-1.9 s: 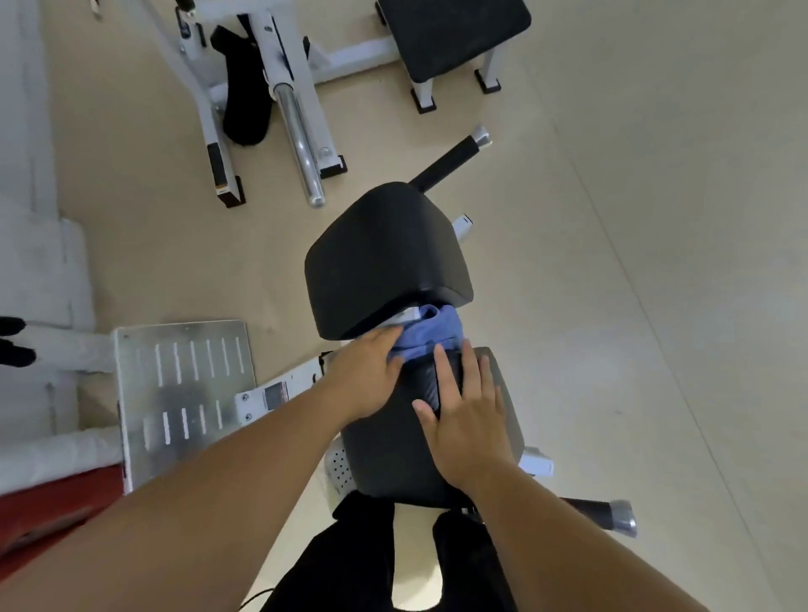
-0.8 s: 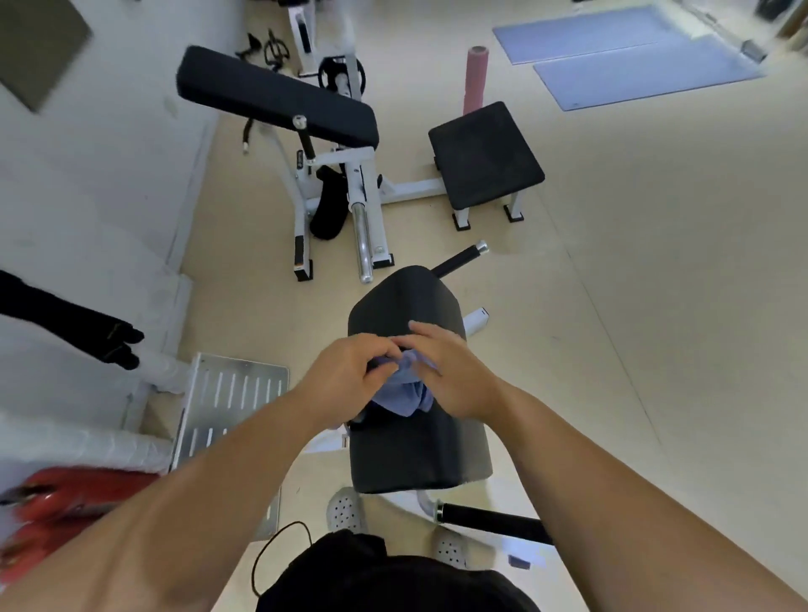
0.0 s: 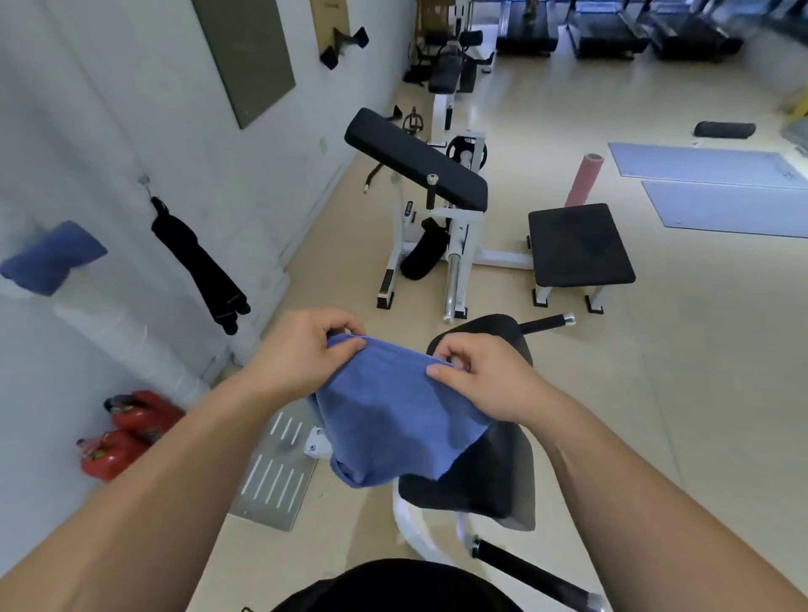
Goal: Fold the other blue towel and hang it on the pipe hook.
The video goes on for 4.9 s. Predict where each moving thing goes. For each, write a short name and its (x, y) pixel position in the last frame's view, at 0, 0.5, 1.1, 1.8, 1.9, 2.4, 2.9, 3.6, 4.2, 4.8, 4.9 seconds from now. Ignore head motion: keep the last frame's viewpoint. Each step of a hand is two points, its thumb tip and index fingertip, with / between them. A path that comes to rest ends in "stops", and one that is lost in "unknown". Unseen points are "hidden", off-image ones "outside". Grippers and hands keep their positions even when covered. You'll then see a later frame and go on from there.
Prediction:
blue towel: (394, 410) (258, 384) (188, 445) (254, 389) (237, 404) (219, 403) (192, 412) (174, 405) (172, 403) (204, 397) (208, 402)
left hand: (360, 340)/(361, 347) (194, 408)/(170, 418) (183, 396)/(177, 402) (223, 379)/(218, 393) (232, 370)/(230, 383) (212, 376)/(231, 372) (191, 378)/(215, 374) (145, 348)/(163, 361) (95, 346)/(103, 357) (115, 368)/(134, 373) (128, 369)/(140, 373)
right hand: (429, 366)/(446, 378) (344, 316)/(343, 333) (184, 401)/(184, 388) (296, 366)/(287, 353) (271, 379)/(254, 371) (225, 381)/(226, 379) (209, 374)/(216, 391) (193, 411)/(210, 408) (266, 415)/(291, 425) (299, 364)/(302, 346) (305, 367)/(313, 351)

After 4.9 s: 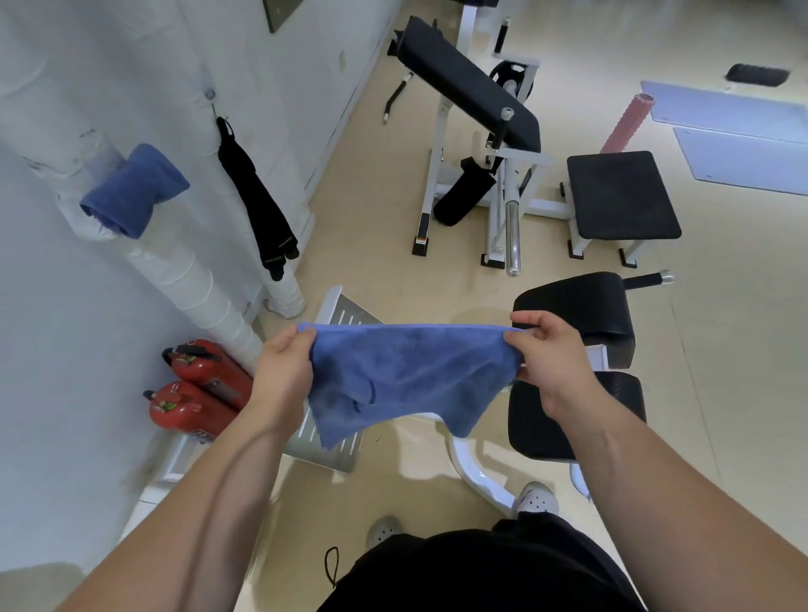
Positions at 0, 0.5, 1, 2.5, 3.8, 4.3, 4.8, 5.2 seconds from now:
blue towel: (409, 372) (414, 388) (406, 374) (423, 339) (423, 354) (418, 376) (364, 348) (358, 360)
left hand: (311, 335)/(330, 340) (405, 345)/(420, 359) (401, 350)/(414, 348) (391, 310)/(446, 292) (332, 333)/(341, 294) (395, 370)/(415, 342) (343, 366)/(375, 334) (303, 342)/(323, 301)
right hand: (509, 336)/(511, 317) (417, 353)/(426, 327) (429, 356)/(409, 317) (453, 354)/(494, 268) (502, 361)/(492, 341) (427, 352)/(420, 330) (389, 327)/(390, 278) (380, 293)/(373, 248)

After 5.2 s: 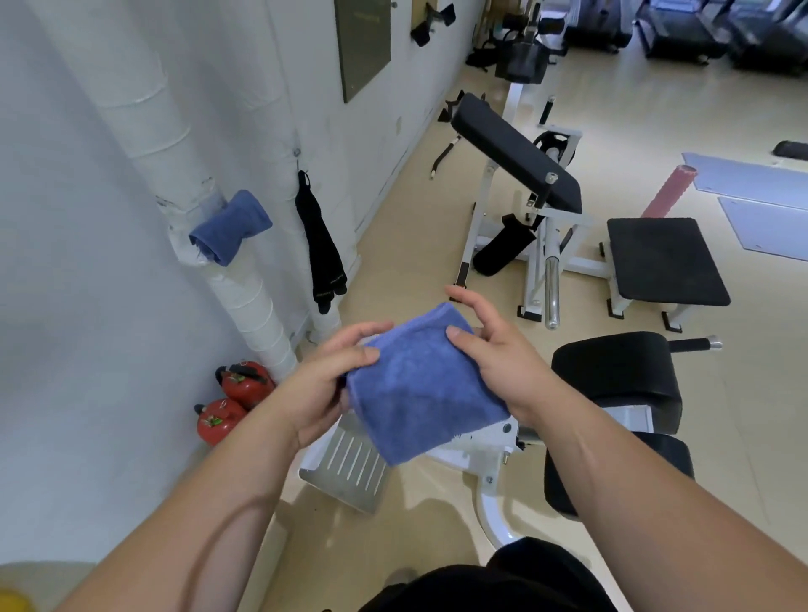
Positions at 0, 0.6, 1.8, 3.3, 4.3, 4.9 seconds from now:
blue towel: (423, 385) (429, 287) (281, 76) outside outside outside
left hand: (380, 363)/(396, 330) (370, 274)/(383, 254) (244, 82)/(235, 33) outside outside outside
right hand: (447, 328)/(444, 288) (458, 264)/(443, 260) (313, 64)/(306, 40) outside outside outside

